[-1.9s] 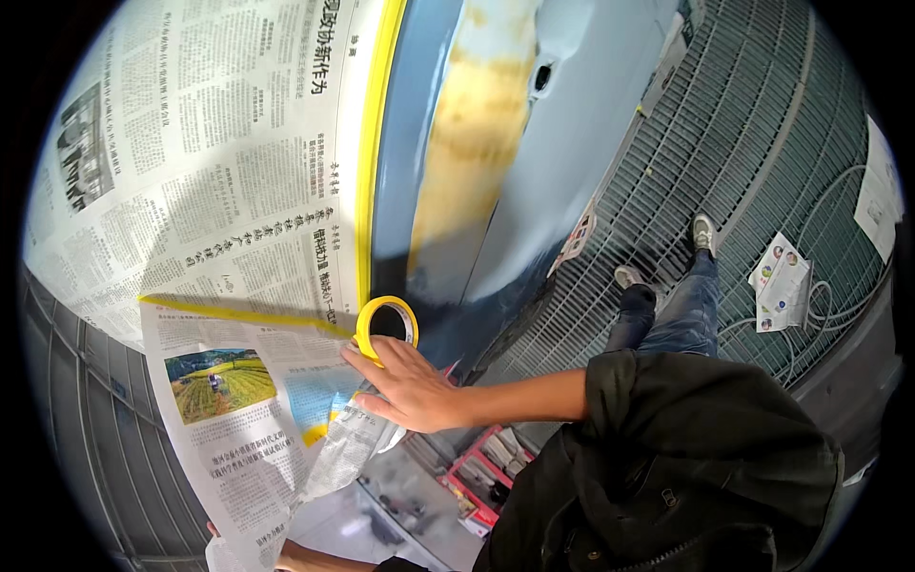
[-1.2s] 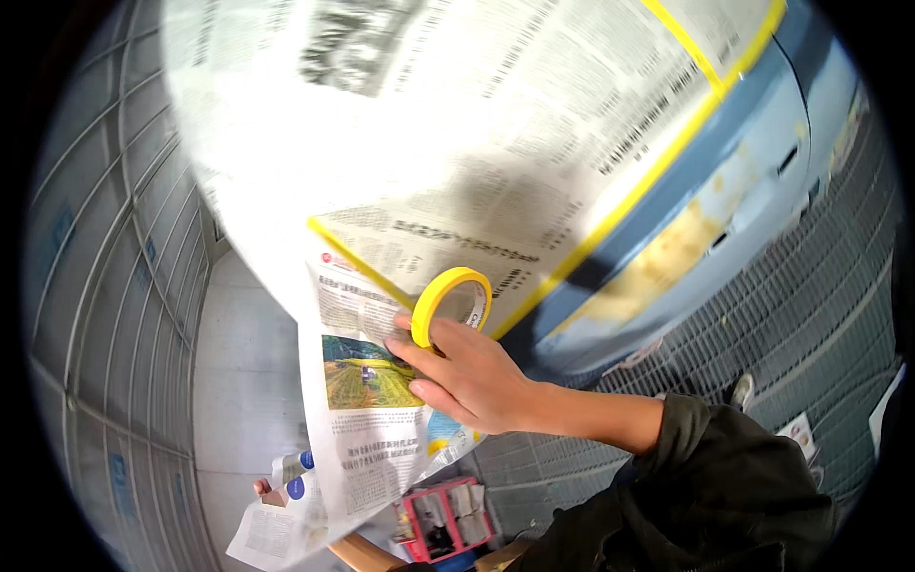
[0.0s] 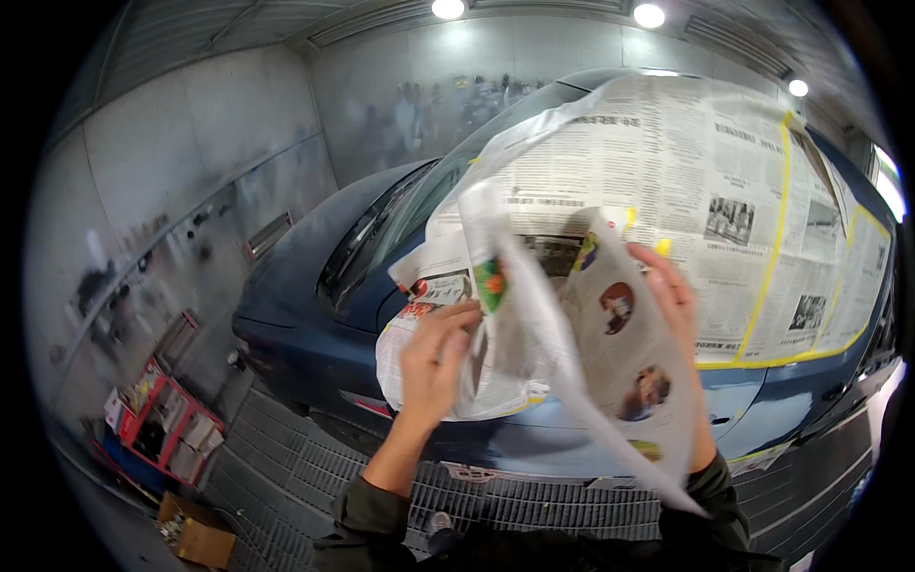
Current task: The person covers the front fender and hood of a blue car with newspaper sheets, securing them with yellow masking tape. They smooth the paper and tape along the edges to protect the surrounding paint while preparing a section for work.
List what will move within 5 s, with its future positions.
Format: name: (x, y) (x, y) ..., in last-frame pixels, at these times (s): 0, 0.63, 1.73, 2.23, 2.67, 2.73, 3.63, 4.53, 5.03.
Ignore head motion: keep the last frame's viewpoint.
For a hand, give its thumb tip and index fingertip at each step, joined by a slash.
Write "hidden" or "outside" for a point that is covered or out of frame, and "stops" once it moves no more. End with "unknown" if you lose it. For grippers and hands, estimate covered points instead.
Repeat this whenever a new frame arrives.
yellow masking tape roll: (662, 255) (444, 40) (432, 251) (498, 183) (465, 213) (469, 215) (464, 215) (395, 263) (460, 214)
newspaper sheet with colour photos: (550, 336) (467, 307) (431, 294) (450, 293) (427, 293) (433, 297) (431, 305) (382, 300) (415, 306)
left hand: (467, 330)/(467, 315) (429, 294)/(430, 289) (416, 360)/(428, 282) (453, 288)/(457, 287) (428, 303)/(427, 290) (414, 317)/(416, 302) (419, 320)/(438, 304) (408, 299)/(415, 290) (420, 300)/(425, 291)
right hand: (654, 267)/(636, 250) (451, 155)/(467, 103) (389, 318)/(393, 303) (484, 241)/(491, 222) (448, 271)/(452, 249) (453, 273)/(456, 254) (459, 281)/(449, 258) (398, 296)/(384, 256) (454, 264)/(451, 253)

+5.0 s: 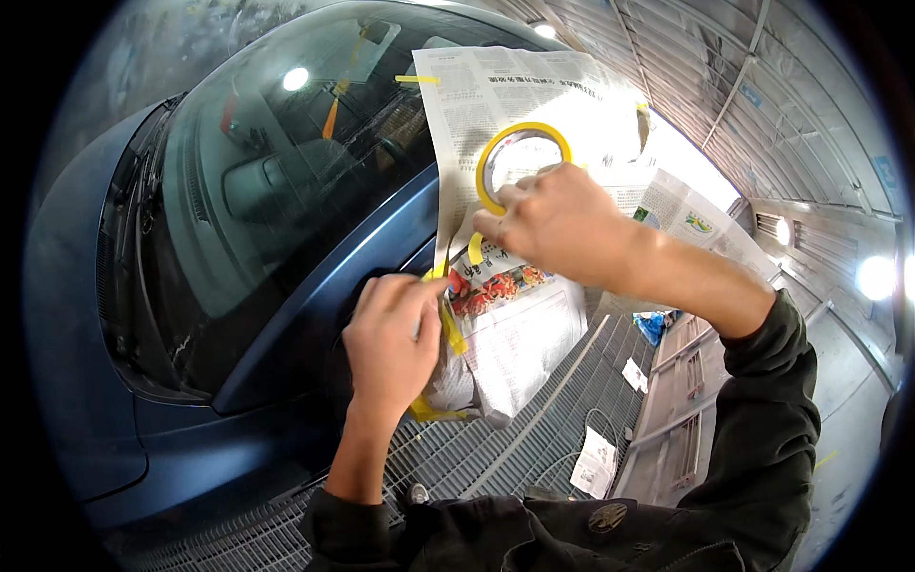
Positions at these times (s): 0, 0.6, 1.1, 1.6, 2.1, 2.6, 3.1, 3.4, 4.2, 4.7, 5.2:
yellow masking tape roll: (523, 169) (501, 206) (504, 209) (514, 245) (535, 163) (522, 157) (685, 105) (707, 301) (662, 286) (645, 281) (575, 230)
newspaper sheet with colour photos: (543, 300) (533, 319) (535, 326) (532, 293) (532, 293) (532, 293) (532, 293) (532, 293) (569, 295) (556, 334) (457, 316)
left hand: (430, 298)/(442, 282) (422, 328)/(453, 289) (428, 319)/(443, 288) (430, 302)/(427, 293) (428, 298)/(440, 270) (429, 257)/(453, 234) (427, 253)/(454, 230) (433, 232)/(453, 203) (586, 300)/(606, 292) (588, 334)/(615, 320) (506, 283)/(511, 238)
right hand: (521, 233)/(498, 218) (479, 266)/(478, 254) (476, 265)/(477, 254) (513, 287)/(478, 254) (514, 212)/(497, 190) (496, 206)/(488, 187) (683, 118)/(665, 109) (740, 330)/(734, 306) (644, 297)/(665, 261) (634, 306)/(631, 251) (564, 237)/(572, 204)

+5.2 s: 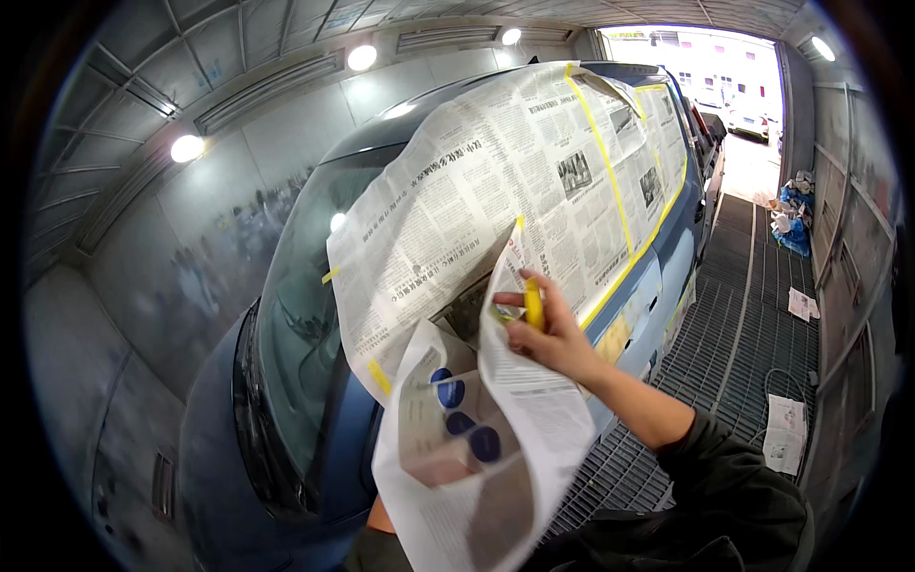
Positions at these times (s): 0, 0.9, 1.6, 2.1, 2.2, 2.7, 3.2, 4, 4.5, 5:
yellow masking tape roll: (533, 306) (604, 298) (500, 321) (548, 276) (541, 266) (620, 261) (627, 256) (525, 305) (468, 315) (525, 284)
newspaper sheet with colour photos: (479, 422) (558, 418) (468, 383) (463, 348) (466, 360) (496, 349) (508, 334) (426, 383) (469, 406) (467, 392)
left hand: (465, 404)/(448, 367) (467, 462)/(487, 451) (507, 365)/(468, 381) (446, 219)/(415, 238) (461, 208)/(433, 229) (439, 312)/(433, 275) (591, 352)/(549, 284) (467, 410)/(432, 428) (510, 343)/(493, 327) (491, 325)/(484, 301)
right hand: (515, 328)/(523, 276) (571, 310)/(586, 272) (474, 343)/(469, 311) (519, 289)/(534, 262) (518, 280)/(541, 247) (595, 254)/(611, 242) (592, 270)/(615, 234) (514, 337)/(505, 296) (447, 332)/(440, 301) (507, 281)/(505, 261)

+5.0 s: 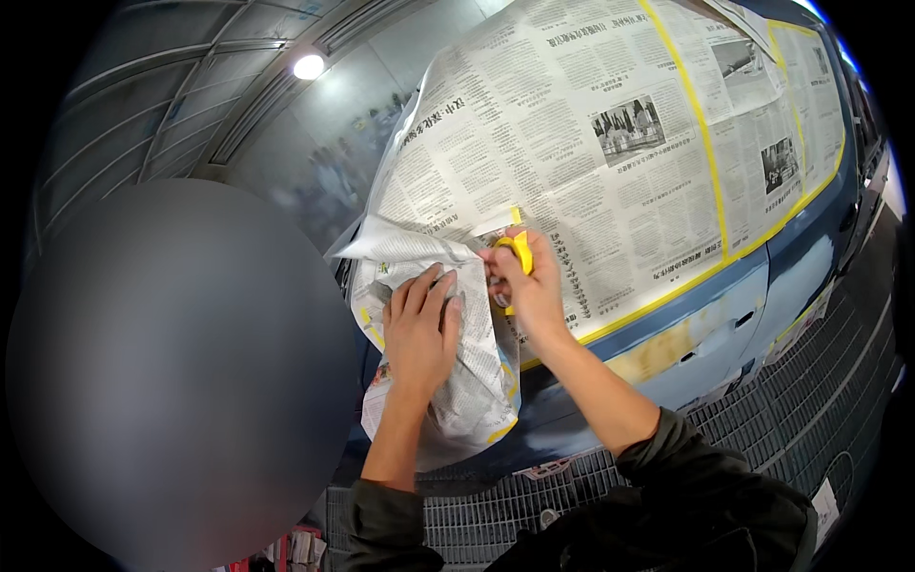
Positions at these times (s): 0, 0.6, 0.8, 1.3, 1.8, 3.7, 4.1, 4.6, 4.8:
yellow masking tape roll: (515, 266) (490, 229) (505, 235) (513, 253) (511, 221) (441, 234) (426, 245) (440, 236) (434, 239)
newspaper sheet with colour photos: (443, 350) (435, 322) (446, 329) (456, 355) (465, 354) (445, 361) (448, 363) (452, 366) (450, 373)
left hand: (454, 303)/(454, 277) (363, 224)/(366, 211) (375, 257)/(356, 228) (436, 329)/(444, 293) (435, 275)/(426, 277) (387, 295)/(382, 284) (408, 300)/(405, 299) (365, 311)/(362, 312) (401, 322)/(402, 319)
right hand: (485, 261)/(502, 232) (455, 242)/(468, 216) (468, 253)/(481, 218) (471, 278)/(489, 240) (469, 260)/(475, 231) (427, 273)/(414, 248) (418, 288)/(401, 267) (427, 280)/(416, 264) (422, 284)/(410, 265)

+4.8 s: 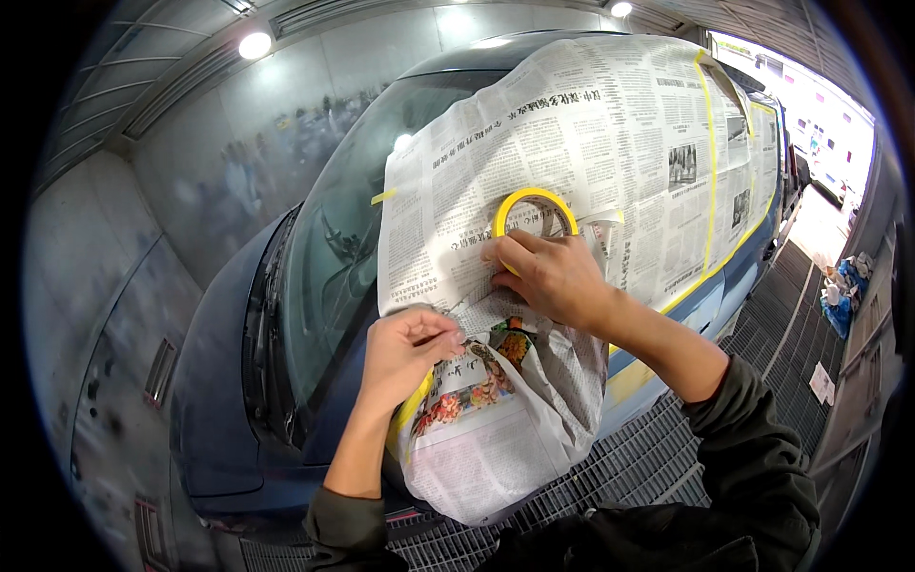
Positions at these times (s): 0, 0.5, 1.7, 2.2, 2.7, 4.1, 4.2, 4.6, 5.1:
yellow masking tape roll: (535, 229) (542, 273) (580, 228) (574, 279) (619, 217) (670, 226) (670, 216) (654, 208) (665, 194)
newspaper sheet with colour photos: (497, 398) (502, 407) (505, 401) (509, 393) (517, 385) (522, 375) (522, 371) (523, 373) (528, 365)
left hand: (454, 336)/(453, 332) (447, 330)/(444, 308) (413, 321)/(387, 338) (498, 368)/(496, 294) (501, 353)/(507, 273) (531, 333)/(544, 245) (533, 334)/(545, 244) (559, 335)/(566, 231) (580, 300)/(586, 214)
right hand: (500, 284)/(495, 257) (527, 311)/(486, 253) (550, 256)/(541, 241) (550, 306)/(527, 269) (586, 234)/(588, 224) (639, 251)/(634, 224) (640, 232)/(640, 217) (623, 213)/(632, 214) (652, 188)/(649, 188)

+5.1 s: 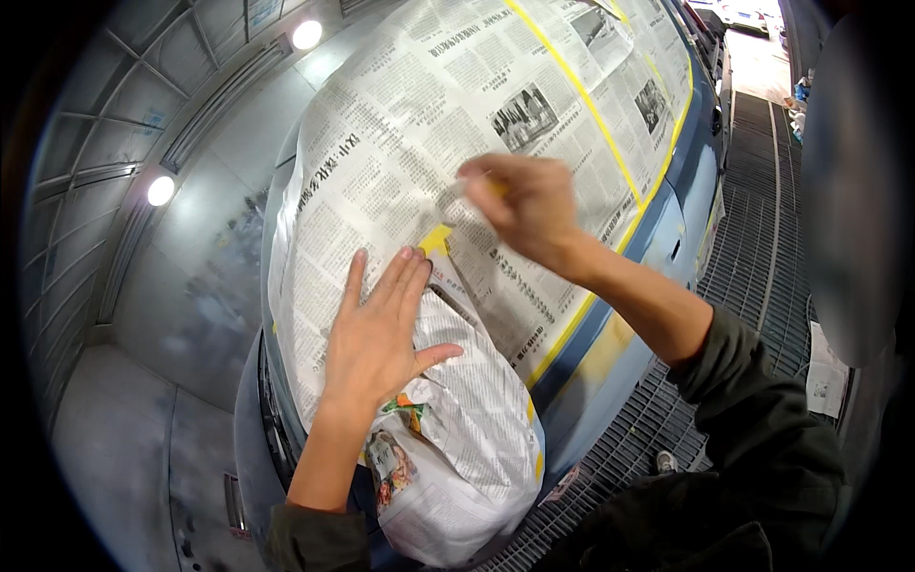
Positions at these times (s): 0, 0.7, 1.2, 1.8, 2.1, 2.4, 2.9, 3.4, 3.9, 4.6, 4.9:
yellow masking tape roll: (495, 189) (543, 275) (506, 242) (515, 251) (577, 259) (593, 282) (607, 353) (614, 390) (609, 369) (408, 438) (369, 454)
newspaper sheet with colour photos: (450, 422) (446, 426) (446, 426) (446, 426) (446, 426) (446, 426) (441, 449) (439, 459) (438, 449) stops
left hand: (458, 352)/(423, 263) (424, 327)/(410, 287) (386, 321)/(379, 329) (392, 311)/(347, 291) (414, 290)/(347, 215) (405, 301)/(355, 218) (488, 434)/(485, 410) (493, 429)/(481, 406) (361, 426)/(363, 406) (365, 472)/(354, 455) (384, 469)/(387, 462)
right hand: (472, 194)/(473, 193) (541, 293)/(512, 240) (463, 282)/(458, 271) (494, 255)/(499, 267) (562, 255)/(560, 260) (582, 278)/(580, 281) (608, 363)/(606, 359) (612, 398)/(611, 396) (616, 381)/(605, 374) (454, 462)/(371, 420) (392, 484)/(353, 464)

